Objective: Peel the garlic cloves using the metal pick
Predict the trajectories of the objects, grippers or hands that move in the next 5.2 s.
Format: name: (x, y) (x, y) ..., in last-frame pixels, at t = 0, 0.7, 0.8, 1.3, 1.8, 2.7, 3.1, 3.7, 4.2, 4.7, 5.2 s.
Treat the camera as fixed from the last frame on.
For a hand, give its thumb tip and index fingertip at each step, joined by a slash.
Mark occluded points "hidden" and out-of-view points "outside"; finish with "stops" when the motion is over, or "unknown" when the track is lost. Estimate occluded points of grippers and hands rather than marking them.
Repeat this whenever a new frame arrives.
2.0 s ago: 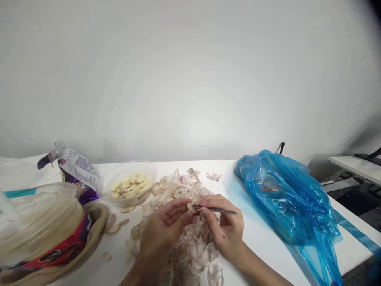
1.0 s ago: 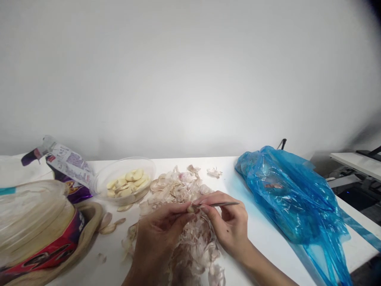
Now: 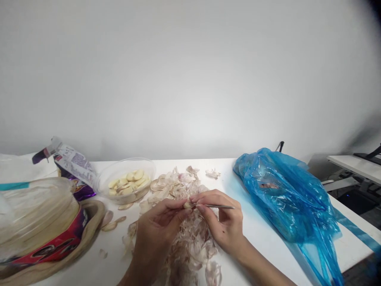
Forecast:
metal pick: (213, 207) (214, 200) (214, 200) (212, 200) (209, 203) (213, 195) (204, 207) (215, 206) (215, 210) stops
small garlic clove: (188, 206) (189, 205) (189, 205) (187, 202) (188, 204) (175, 196) (178, 201) (185, 207) stops
left hand: (193, 209)/(187, 204) (193, 209)/(188, 203) (192, 207)/(187, 201) (191, 204)/(187, 196) (192, 204)/(186, 199) (180, 196)/(188, 192) (177, 197)/(188, 200) (188, 207)/(187, 200) stops
right hand: (201, 207)/(195, 205) (203, 202)/(198, 203) (204, 200)/(199, 203) (201, 200)/(196, 203) (199, 206)/(193, 208) (204, 195)/(199, 198) (198, 207)/(190, 208) (206, 207)/(202, 207) (207, 212)/(201, 212) stops

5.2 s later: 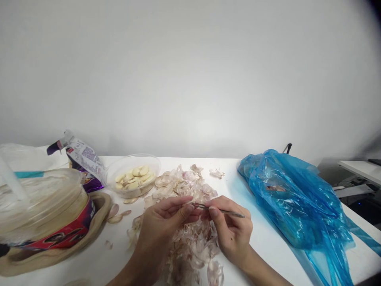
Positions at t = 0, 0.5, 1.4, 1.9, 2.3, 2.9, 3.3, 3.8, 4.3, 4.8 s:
metal pick: (219, 211) (216, 210) (213, 206) stops
left hand: (195, 205)/(192, 199) (196, 204)/(194, 199) (194, 203)/(192, 200) (197, 204)/(197, 203) (197, 206)/(197, 204) (196, 207)/(197, 205) (198, 206)/(200, 206) stops
right hand: (212, 210)/(205, 209) (209, 209)/(203, 213) (205, 207)/(200, 209) stops

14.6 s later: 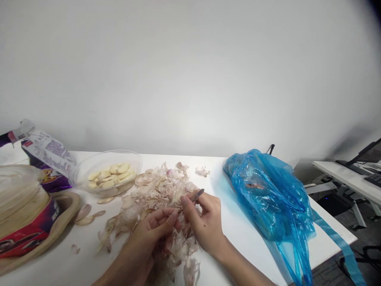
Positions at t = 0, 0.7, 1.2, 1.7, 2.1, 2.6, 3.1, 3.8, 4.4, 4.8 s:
metal pick: (194, 198) (193, 201) (192, 200) (192, 201) (191, 200) (191, 201) (181, 211) (192, 206) (200, 206) (199, 204)
left hand: (180, 213)/(179, 227) (180, 213)/(181, 222) (181, 213)/(182, 221) (181, 216)/(182, 224) (182, 215)/(183, 221) (181, 217)/(182, 224) (183, 221)/(178, 231) (178, 214)/(180, 219) (178, 213)/(179, 212) (178, 211)/(180, 203)
right hand: (184, 199)/(185, 214) (184, 202)/(185, 216) (182, 202)/(184, 216) (183, 202)/(185, 216) (183, 203)/(185, 216) (181, 203)/(185, 217) (175, 213)/(180, 225) (181, 208)/(179, 222) (190, 203)/(182, 207) (191, 203)/(182, 206)

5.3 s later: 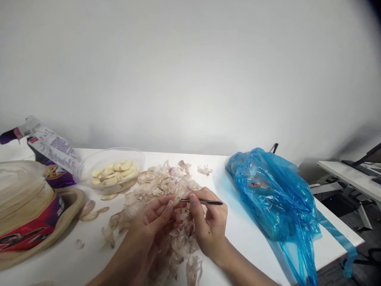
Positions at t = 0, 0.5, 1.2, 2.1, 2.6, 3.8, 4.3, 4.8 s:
metal pick: (202, 202) (202, 199) (199, 206) (201, 198) (193, 198) (206, 203) stops
small garlic clove: (176, 202) (176, 204) (178, 205) (179, 206) (178, 209) (178, 206) stops
left hand: (179, 207)/(180, 201) (180, 210)/(178, 200) (180, 208)/(182, 204) (181, 209)/(182, 209) (182, 209)/(183, 207) (179, 209)/(180, 206) stops
right hand: (195, 199)/(186, 204) (195, 196)/(186, 206) (192, 205)/(185, 193) (196, 195)/(188, 189) (192, 189)/(187, 186) (199, 200)/(193, 191) (202, 204)/(194, 195) (199, 203)/(191, 194)

